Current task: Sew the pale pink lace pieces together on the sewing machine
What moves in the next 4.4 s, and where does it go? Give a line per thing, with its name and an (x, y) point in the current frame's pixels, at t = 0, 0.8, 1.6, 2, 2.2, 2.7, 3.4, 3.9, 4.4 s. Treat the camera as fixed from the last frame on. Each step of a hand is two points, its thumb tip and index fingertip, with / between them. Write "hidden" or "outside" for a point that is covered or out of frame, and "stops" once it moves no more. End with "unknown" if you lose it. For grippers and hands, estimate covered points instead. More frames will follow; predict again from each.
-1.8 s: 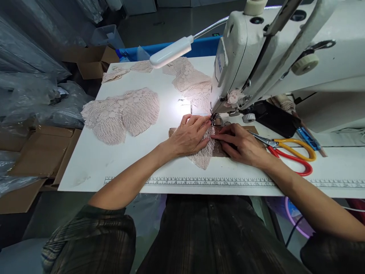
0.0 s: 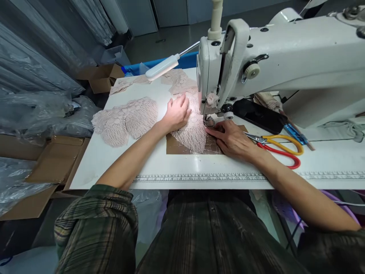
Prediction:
pale pink lace piece: (192, 132) (194, 132) (196, 136) (194, 129) (193, 128) (193, 128) (191, 127) (192, 125) (191, 124)
left hand: (191, 112)/(193, 108) (199, 154)/(200, 148) (197, 132)/(198, 131) (195, 142)/(198, 142) (196, 144)/(199, 144) (199, 147)/(201, 148) (201, 145)/(201, 149) (201, 141)/(202, 142) (202, 140)/(202, 141)
right hand: (217, 139)/(205, 132) (242, 142)/(233, 147) (207, 145)/(204, 140) (206, 161)/(200, 151) (208, 163)/(201, 154) (219, 130)/(212, 130) (215, 139)/(204, 137) (212, 137)/(205, 130) (221, 130)/(213, 128)

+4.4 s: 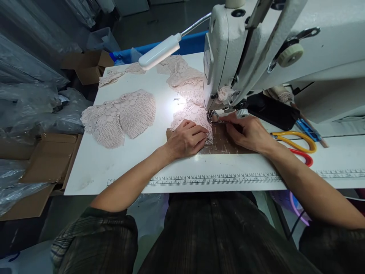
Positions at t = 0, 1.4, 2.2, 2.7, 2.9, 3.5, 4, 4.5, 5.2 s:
pale pink lace piece: (194, 120) (195, 122) (195, 121) (193, 118) (193, 116) (191, 114) (191, 110) (190, 107) (190, 104)
left hand: (206, 138)/(206, 140) (205, 139)/(205, 143) (208, 144)/(207, 144) (209, 145)/(206, 143) (209, 144)/(206, 142) (207, 141)/(207, 134) (206, 141)/(208, 128) (206, 141)/(208, 125) (201, 128)/(204, 120)
right hand: (227, 127)/(218, 125) (223, 132)/(210, 128) (221, 136)/(208, 134) (221, 137)/(207, 135) (221, 137)/(207, 133) (218, 136)/(207, 129) (216, 134)/(208, 127) (218, 134)/(209, 128) (224, 127)/(220, 126)

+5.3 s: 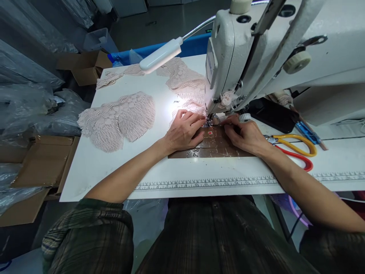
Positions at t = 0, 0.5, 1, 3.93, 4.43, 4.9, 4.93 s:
pale pink lace piece: (190, 107) (191, 106) (190, 107) (179, 126) (180, 127) (178, 133) (178, 134)
left hand: (202, 132)/(206, 125) (203, 132)/(208, 127) (203, 133)/(209, 127) (181, 112)/(181, 105) (175, 113)/(183, 103) (202, 126)/(203, 122) (202, 126)/(203, 122)
right hand: (225, 128)/(222, 129) (227, 112)/(225, 128) (227, 113)/(227, 128) unknown

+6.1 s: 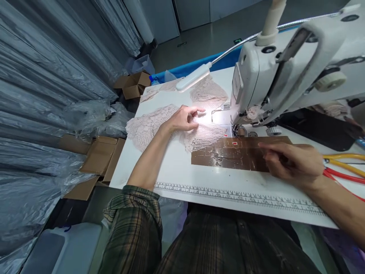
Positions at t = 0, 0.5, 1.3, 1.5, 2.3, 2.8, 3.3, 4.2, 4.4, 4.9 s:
pale pink lace piece: (204, 136) (203, 134) (202, 138) (197, 139) (196, 136) (197, 134) (200, 131) (204, 131) (206, 130) (208, 117)
pale pink lace piece: (209, 94) (209, 94) (209, 94) (209, 94) (209, 94) (209, 94) (209, 94) (209, 94) (209, 94) (214, 85)
left hand: (195, 126)/(204, 113) (196, 123)/(202, 112) (194, 127)/(200, 117) (194, 128)/(200, 115) (195, 127)/(199, 114) (194, 122)/(195, 122) (195, 126)/(194, 131) (191, 121)/(191, 125) (193, 119)/(191, 123) (213, 97)/(211, 98)
right hand: (269, 151)/(260, 150) (268, 151)/(261, 150) (229, 157)/(218, 141) (202, 137)/(202, 125) (204, 131)/(207, 130) (204, 128)/(209, 126) (211, 123)/(214, 119) (204, 175)/(194, 169) (231, 170)/(220, 170) (234, 162)/(225, 164)

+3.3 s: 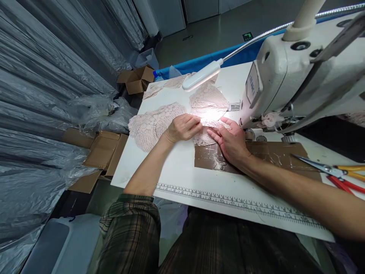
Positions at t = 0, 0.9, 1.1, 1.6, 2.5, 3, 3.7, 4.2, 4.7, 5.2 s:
pale pink lace piece: (205, 133) (210, 133) (211, 132) (215, 118) stops
pale pink lace piece: (153, 124) (153, 124) (153, 124) (153, 124) (159, 124) (182, 147) (194, 154) (236, 198) (238, 158) (249, 160)
pale pink lace piece: (209, 99) (209, 99) (209, 99) (222, 84) stops
left hand: (199, 126)/(198, 132) (196, 122)/(196, 125) (198, 120)/(196, 124) (220, 96)/(217, 98) (175, 120)/(172, 126) (216, 148)/(210, 152) (241, 168)/(232, 167) (231, 183)/(230, 158) (212, 146)/(216, 139) (228, 168)/(234, 156)
right hand: (217, 125)/(221, 120) (208, 180)/(198, 174) (237, 177)/(225, 175) (241, 168)/(231, 170) (240, 170)/(231, 174) (245, 166)/(236, 172) (259, 149)/(254, 148) (252, 243)/(253, 248) (262, 149)/(272, 151) (271, 147)/(273, 152)

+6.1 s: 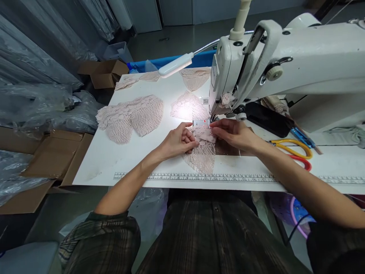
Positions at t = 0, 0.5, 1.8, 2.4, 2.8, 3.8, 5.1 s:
pale pink lace piece: (202, 148) (201, 149) (195, 146) (198, 144) (202, 142) (197, 144) (195, 145)
left hand: (200, 145)/(195, 127) (198, 134)/(196, 131) (178, 124)/(178, 114) (196, 158)/(195, 159) (204, 166)/(207, 152) (201, 160)/(204, 158) (205, 167)/(203, 160)
right hand: (210, 132)/(209, 131) (212, 140)/(217, 142) (215, 140)/(205, 134) (214, 140)/(203, 133) (219, 144)/(209, 137) (218, 140)/(206, 135) (220, 147)/(208, 146)

